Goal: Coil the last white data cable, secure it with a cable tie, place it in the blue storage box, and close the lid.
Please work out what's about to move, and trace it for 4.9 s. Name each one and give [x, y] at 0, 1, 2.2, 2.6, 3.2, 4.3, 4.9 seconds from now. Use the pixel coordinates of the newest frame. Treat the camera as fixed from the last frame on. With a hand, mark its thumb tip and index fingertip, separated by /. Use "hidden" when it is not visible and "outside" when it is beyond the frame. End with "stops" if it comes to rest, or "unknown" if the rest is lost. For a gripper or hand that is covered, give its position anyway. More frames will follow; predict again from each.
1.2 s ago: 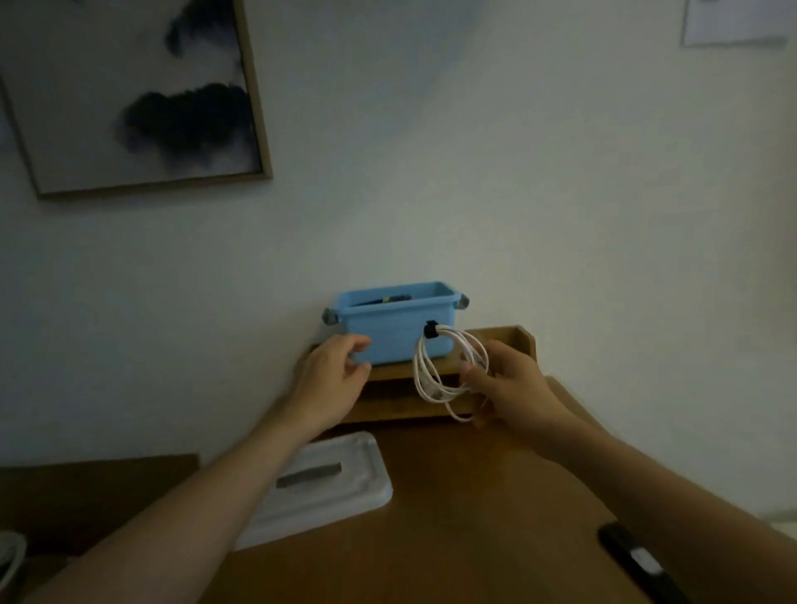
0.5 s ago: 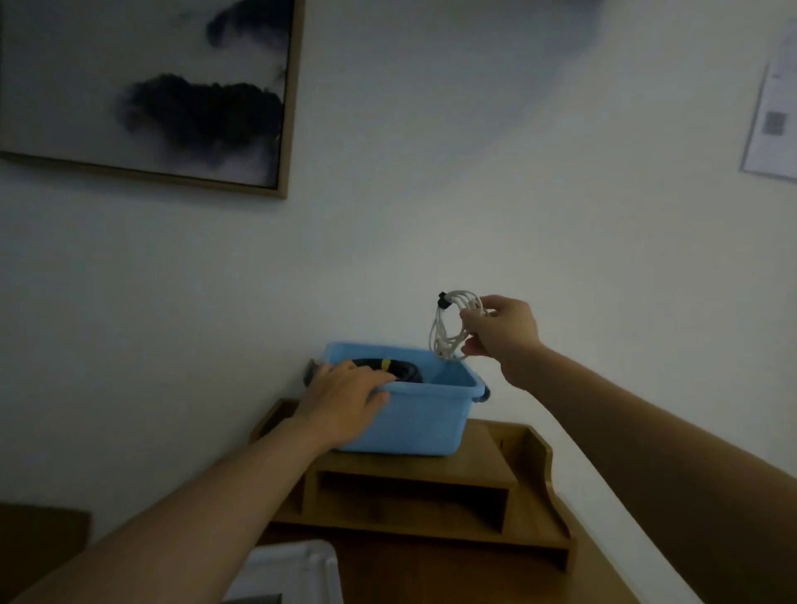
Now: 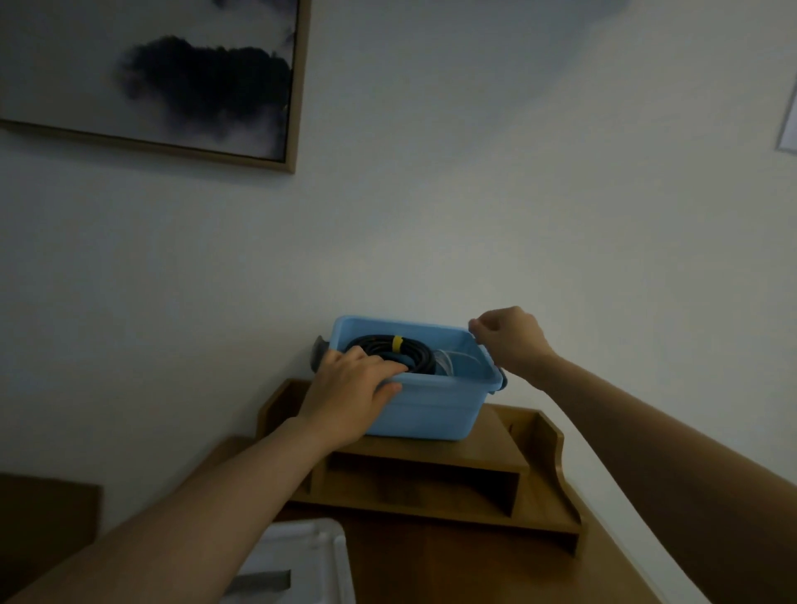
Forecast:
blue storage box: [413, 382] [431, 483] outside outside outside outside outside
white lid with gray handle: [286, 568] outside [332, 469] [418, 531] [435, 549] [415, 543] [416, 540]
left hand: [399, 373]/[407, 356] outside/[300, 553] [364, 553]/[324, 423] outside/[418, 488] [406, 528]/[387, 484] [309, 531]/[286, 494] [312, 527]/[292, 499]
right hand: [472, 320]/[480, 345] [525, 497]/[525, 483] outside/[558, 534] [579, 573]/[588, 520] [539, 566]/[535, 543] [518, 568]/[528, 530] [522, 562]/[529, 524]

